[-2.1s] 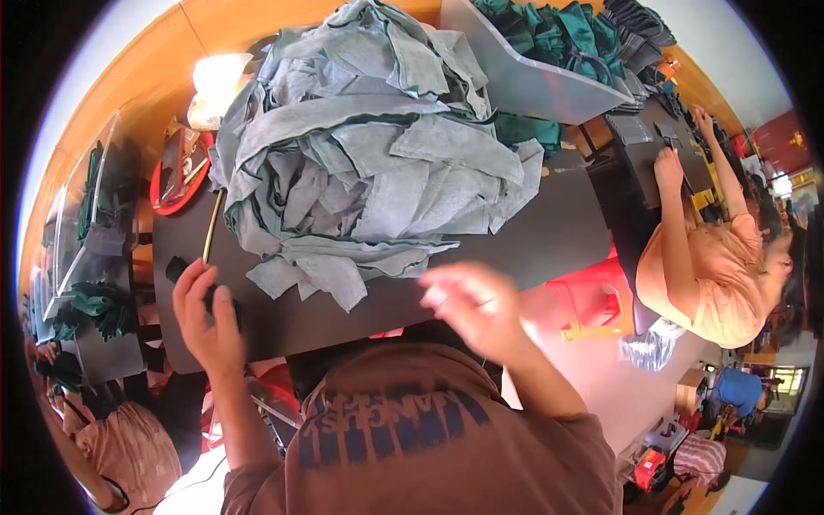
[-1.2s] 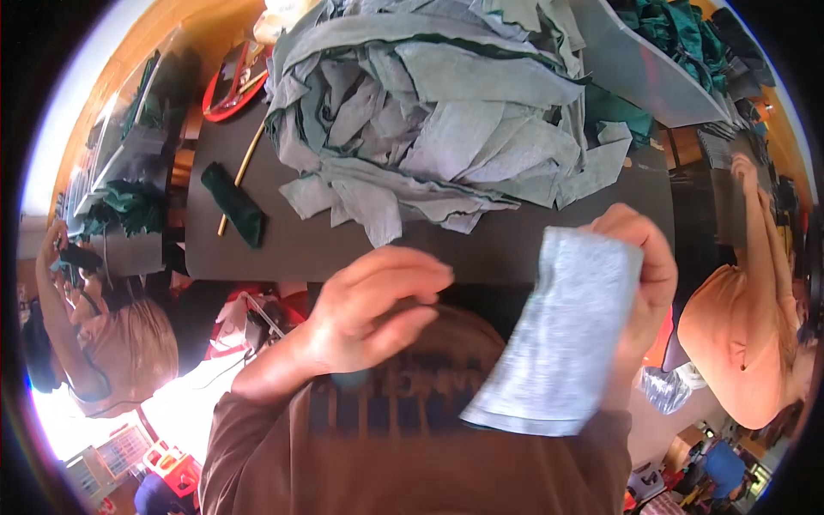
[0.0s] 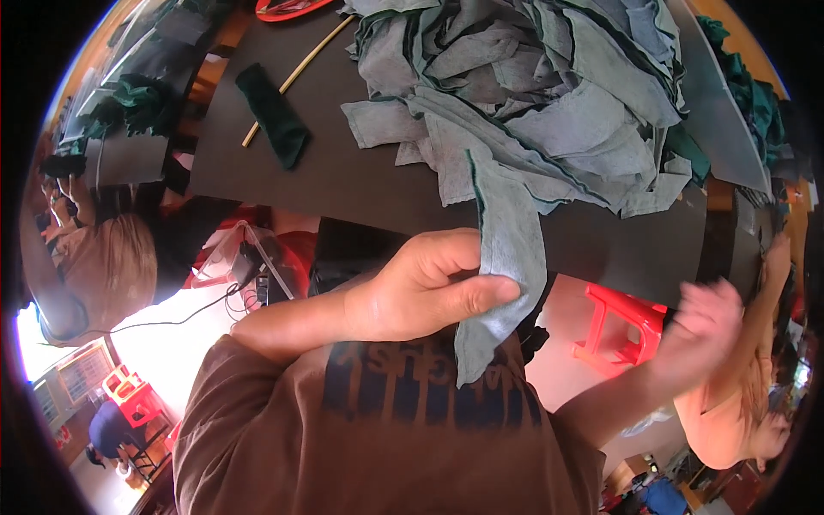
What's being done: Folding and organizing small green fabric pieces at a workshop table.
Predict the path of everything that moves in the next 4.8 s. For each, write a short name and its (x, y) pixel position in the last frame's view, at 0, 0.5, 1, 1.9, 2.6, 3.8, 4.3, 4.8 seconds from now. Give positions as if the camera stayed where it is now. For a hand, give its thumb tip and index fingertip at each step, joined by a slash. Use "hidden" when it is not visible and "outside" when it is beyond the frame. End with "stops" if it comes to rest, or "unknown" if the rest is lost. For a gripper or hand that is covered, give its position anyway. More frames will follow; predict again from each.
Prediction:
grey and green velvet fabric strip: (507, 264) (520, 253) (524, 267) (530, 250) (540, 250) (562, 231) (550, 261) (498, 242)
left hand: (509, 295)/(515, 280) (510, 302)/(500, 278) (502, 290)/(502, 290) (504, 288)/(514, 258) (492, 289)/(511, 278) (494, 284)/(547, 215) (498, 329)/(544, 263) (470, 215)/(490, 236)
right hand: (709, 300)/(695, 283) (518, 290)/(530, 279) (539, 290)/(543, 279) (509, 297)/(531, 281) (523, 278)/(538, 276) (552, 261)/(547, 238) (572, 245)/(524, 230) (501, 266)/(520, 199)

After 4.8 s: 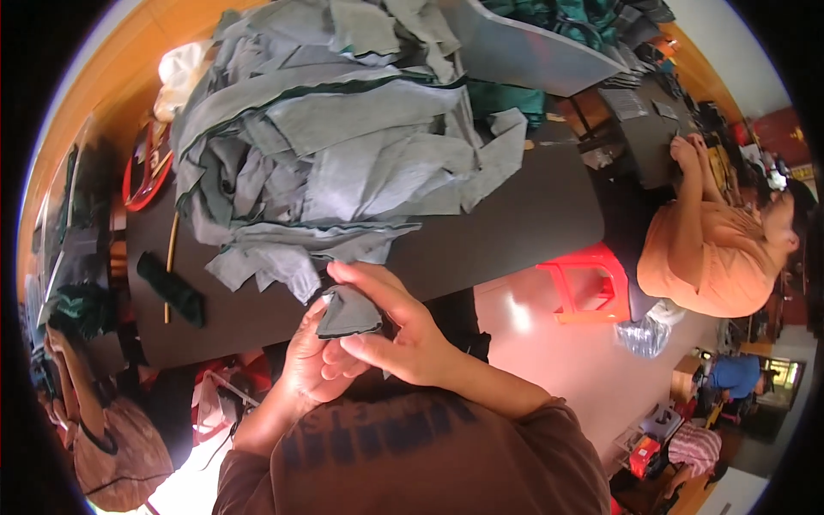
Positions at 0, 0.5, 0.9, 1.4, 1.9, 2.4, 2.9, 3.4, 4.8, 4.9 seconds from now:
grey and green velvet fabric strip: (348, 313) (366, 336) (394, 323) (360, 316) (375, 327) (361, 341) (340, 373) (313, 352) (385, 293) (383, 293)
left hand: (319, 303)/(346, 309) (330, 328)/(336, 369) (350, 364)/(417, 334) (355, 315)/(368, 331) (388, 352)/(390, 340) (373, 361)/(382, 343) (343, 396)/(346, 388) (332, 400)/(331, 383) (368, 301)/(374, 279) (369, 300)/(369, 279)
right hand: (353, 333)/(339, 273) (367, 356)/(330, 306) (389, 321)/(340, 300) (376, 338)/(354, 267) (374, 358)/(350, 279) (377, 343)/(361, 324) (345, 368)/(344, 363) (332, 369)/(338, 363) (393, 319)/(409, 310) (395, 321)/(406, 305)

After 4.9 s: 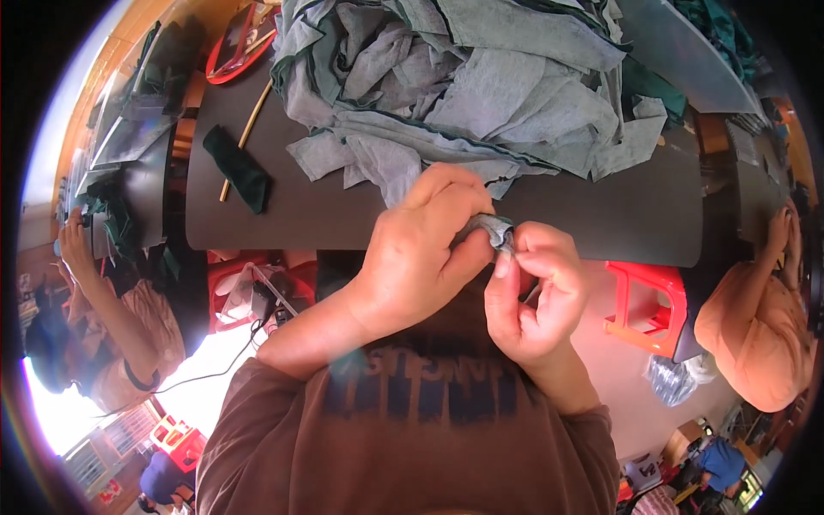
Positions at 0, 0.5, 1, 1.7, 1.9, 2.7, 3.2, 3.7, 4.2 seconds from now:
grey and green velvet fabric strip: (494, 232) (490, 253) (508, 260) (475, 284) (465, 277) (504, 260) (536, 243) (558, 237) (577, 251)
left hand: (472, 235)/(484, 211) (472, 262)/(491, 235) (479, 291)/(489, 261) (458, 251)/(471, 237) (447, 243)/(458, 228) (452, 245)/(446, 235) (463, 254)/(482, 238) (458, 278)/(514, 252) (482, 306)/(531, 272)
right hand: (494, 267)/(522, 253) (497, 272)/(522, 242) (498, 265)/(522, 248) (488, 287)/(497, 260) (481, 297)/(494, 285) (523, 227)/(503, 208) (559, 242)/(555, 218) (589, 246)/(562, 205) (590, 249)/(520, 212)

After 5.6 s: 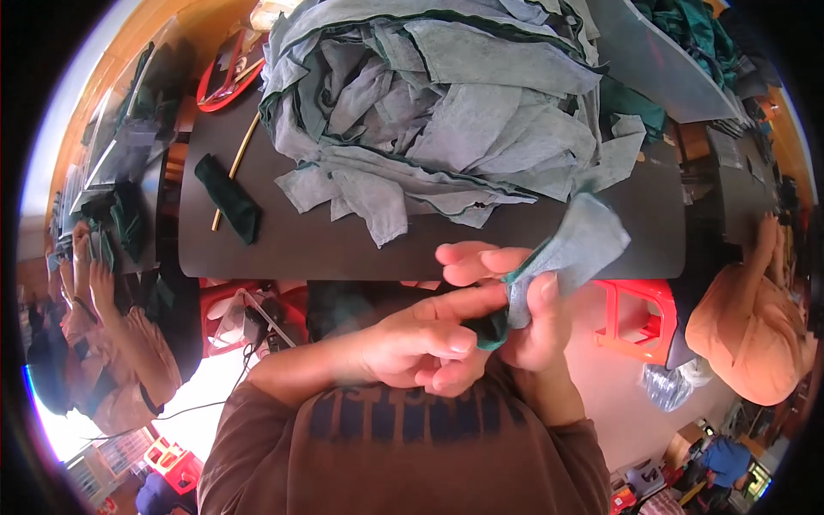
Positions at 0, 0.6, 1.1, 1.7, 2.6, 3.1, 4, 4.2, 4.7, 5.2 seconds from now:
grey and green velvet fabric strip: (541, 270) (508, 296) (498, 287) (492, 300) (448, 328) (431, 346) (443, 315) (444, 313) (441, 301) (468, 287)
left hand: (467, 337)/(524, 297) (465, 271)/(471, 299) (450, 294)/(491, 303) (466, 315)/(502, 327) (448, 359)/(458, 341) (431, 365)/(431, 339) (432, 300)/(437, 289) (439, 305)/(428, 291) (442, 304)/(441, 287) (440, 328)/(455, 297)
right hand: (559, 284)/(492, 253) (503, 315)/(496, 222) (487, 291)/(448, 231) (493, 326)/(453, 262) (467, 339)/(449, 295) (450, 345)/(441, 329) (451, 327)/(459, 319) (444, 334)/(455, 324) (448, 317)/(459, 295) (472, 294)/(486, 285)

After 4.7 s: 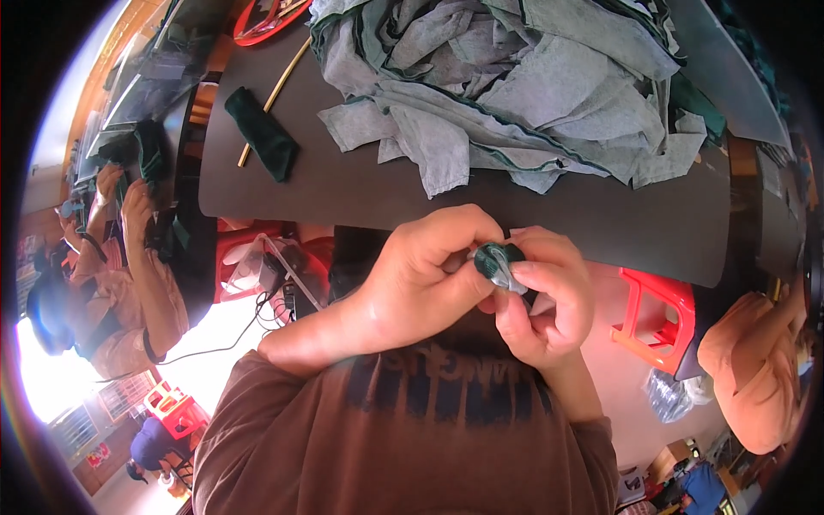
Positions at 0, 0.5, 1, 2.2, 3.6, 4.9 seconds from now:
grey and green velvet fabric strip: (500, 267) (529, 256) (532, 283) (483, 270) (517, 240) (525, 279)
left hand: (500, 271)/(503, 251) (490, 297)/(514, 264) (497, 242)/(504, 238) (474, 215)/(475, 212) (496, 253)/(493, 238) (482, 234)/(483, 235)
right hand: (502, 286)/(524, 262) (530, 264)/(548, 257) (556, 262)/(546, 257) (509, 302)/(516, 249) (514, 262)/(524, 253) (559, 244)/(529, 261)

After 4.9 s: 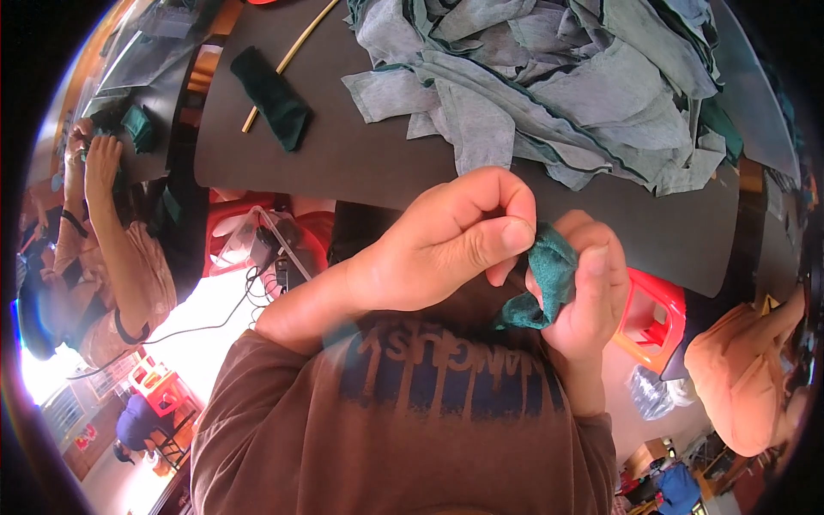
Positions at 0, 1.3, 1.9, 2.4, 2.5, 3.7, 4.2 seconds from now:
grey and green velvet fabric strip: (546, 276) (307, 75) stops
left hand: (527, 231)/(521, 231) (465, 277)/(506, 260) (583, 347)/(597, 379) (483, 413)/(492, 418) (513, 413)/(519, 418) (496, 472)/(509, 447) (510, 444)/(517, 421)
right hand: (596, 248)/(560, 260) (355, 307)/(340, 281) (513, 294)/(511, 248) (694, 346)/(724, 317) (725, 328)/(757, 301) unknown

